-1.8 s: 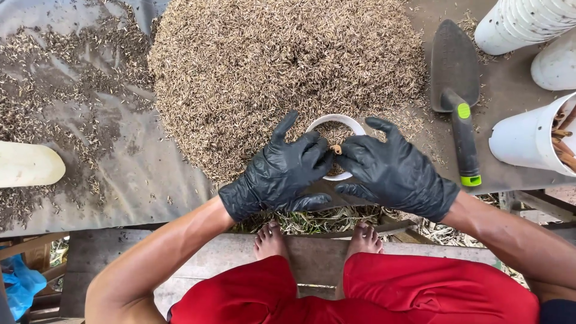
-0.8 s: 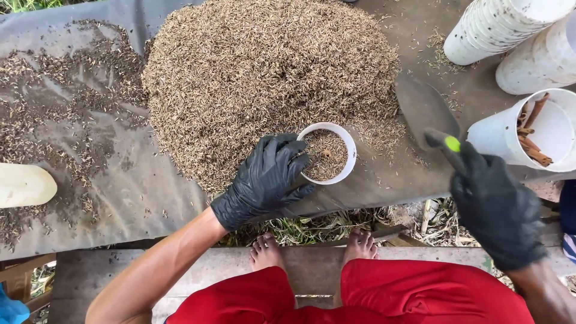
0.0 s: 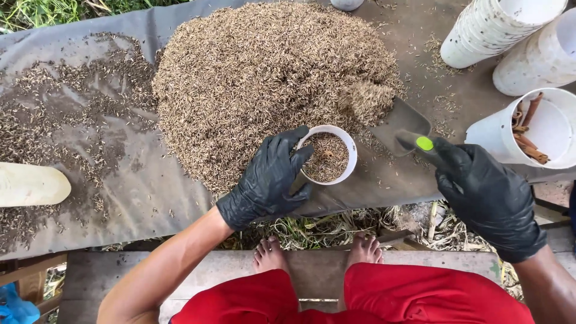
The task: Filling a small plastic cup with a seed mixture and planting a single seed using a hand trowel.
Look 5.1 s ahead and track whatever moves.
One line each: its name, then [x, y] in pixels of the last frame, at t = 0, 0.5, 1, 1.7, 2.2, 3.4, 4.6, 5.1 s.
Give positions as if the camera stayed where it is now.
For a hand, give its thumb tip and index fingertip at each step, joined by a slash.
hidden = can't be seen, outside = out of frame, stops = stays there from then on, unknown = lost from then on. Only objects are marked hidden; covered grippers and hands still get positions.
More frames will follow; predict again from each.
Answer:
dark hand trowel with green-accented handle: [410, 138] [409, 153] [401, 155] [410, 139] [410, 143] [414, 155] [377, 140] [414, 143]
left hand: [315, 174]/[309, 146] [307, 174]/[311, 147] [304, 175]/[314, 151] [314, 170]/[305, 154] [320, 176]/[306, 143] [312, 176]/[308, 160] [328, 198]/[319, 170] [316, 175]/[310, 157]
right hand: [448, 167]/[434, 138] [458, 186]/[441, 156] [455, 178]/[432, 149] [464, 148]/[442, 133] [464, 162]/[433, 138] [465, 188]/[446, 164] [410, 155]/[402, 136] [458, 175]/[450, 148]

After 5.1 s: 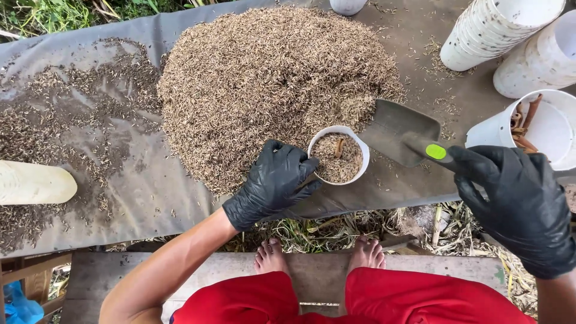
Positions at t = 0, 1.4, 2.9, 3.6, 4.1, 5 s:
dark hand trowel with green-accented handle: [416, 142] [410, 160] [419, 147] [420, 156] [414, 136] [425, 157]
right hand: [461, 175]/[453, 148] [456, 186]/[466, 170] [463, 173]/[450, 151] [451, 179]/[471, 158] [450, 163]/[446, 138] [466, 182]/[454, 160]

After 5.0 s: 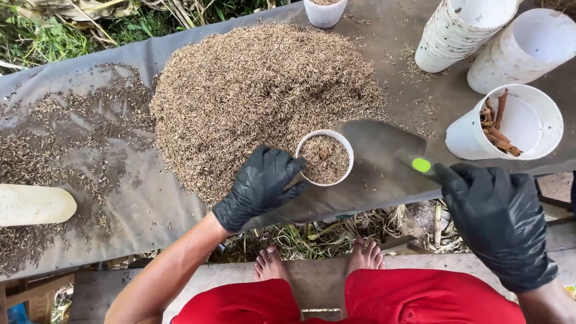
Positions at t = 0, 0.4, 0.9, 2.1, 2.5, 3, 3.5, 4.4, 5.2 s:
dark hand trowel with green-accented handle: [406, 157] [399, 154] [392, 140] [399, 155] [396, 152] [383, 141] [410, 153] [363, 136] [397, 147]
left hand: [307, 176]/[302, 158] [302, 177]/[302, 160] [301, 174]/[301, 158] [302, 176]/[303, 160] [300, 174]/[304, 160] [293, 174]/[296, 157] [313, 180]/[307, 164] [311, 187]/[310, 169] [303, 185]/[297, 156]
right hand: [446, 179]/[432, 158] [424, 173]/[438, 152] [429, 159]/[419, 137] [467, 170]/[435, 150] [426, 173]/[429, 160] [422, 158]/[421, 143] [467, 179]/[454, 160] [395, 156]/[399, 147] [438, 162]/[442, 144]

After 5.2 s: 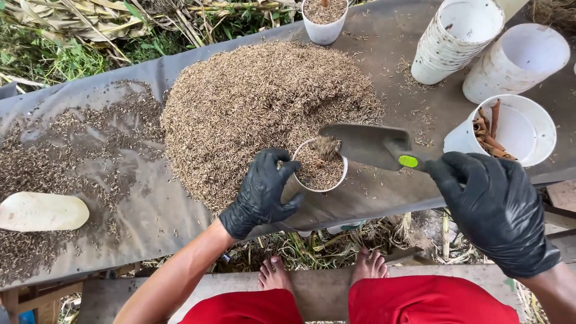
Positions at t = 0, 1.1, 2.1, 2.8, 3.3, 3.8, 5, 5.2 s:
dark hand trowel with green-accented handle: [392, 152] [394, 141] [363, 142] [402, 152] [412, 146] [403, 143] [399, 152] [366, 139]
left hand: [304, 190]/[298, 162] [327, 195]/[307, 136] [328, 195]/[306, 133] [325, 195]/[305, 136] [332, 196]/[312, 134] [326, 194]/[317, 133] [323, 191]/[318, 138] [327, 191]/[319, 138]
right hand: [433, 166]/[435, 148] [434, 166]/[432, 147] [394, 156]/[395, 144] [454, 173]/[443, 158] [454, 173]/[447, 154] [445, 171]/[441, 150] [438, 176]/[426, 150] [393, 162]/[383, 140]

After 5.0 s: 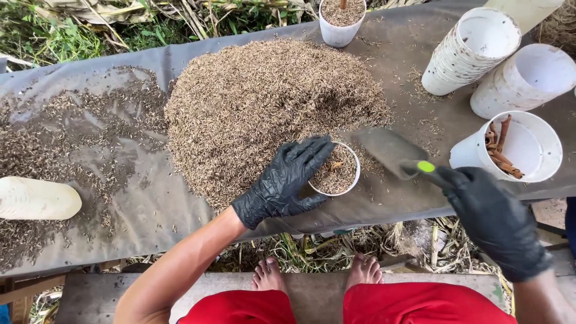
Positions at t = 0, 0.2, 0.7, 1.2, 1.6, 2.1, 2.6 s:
dark hand trowel with green-accented handle: [409, 163] [376, 147] [399, 152] [409, 174] [410, 174] [423, 172] [368, 150]
left hand: [331, 196]/[330, 143] [335, 197]/[332, 143] [335, 202]/[324, 138] [336, 206]/[320, 139] [339, 202]/[317, 136] [336, 202]/[334, 150] [333, 198]/[333, 151]
right hand: [447, 189]/[436, 163] [402, 172]/[394, 149] [440, 182]/[428, 154] [449, 193]/[452, 171] [452, 194]/[453, 179] [478, 201]/[456, 175] [398, 163]/[400, 143]

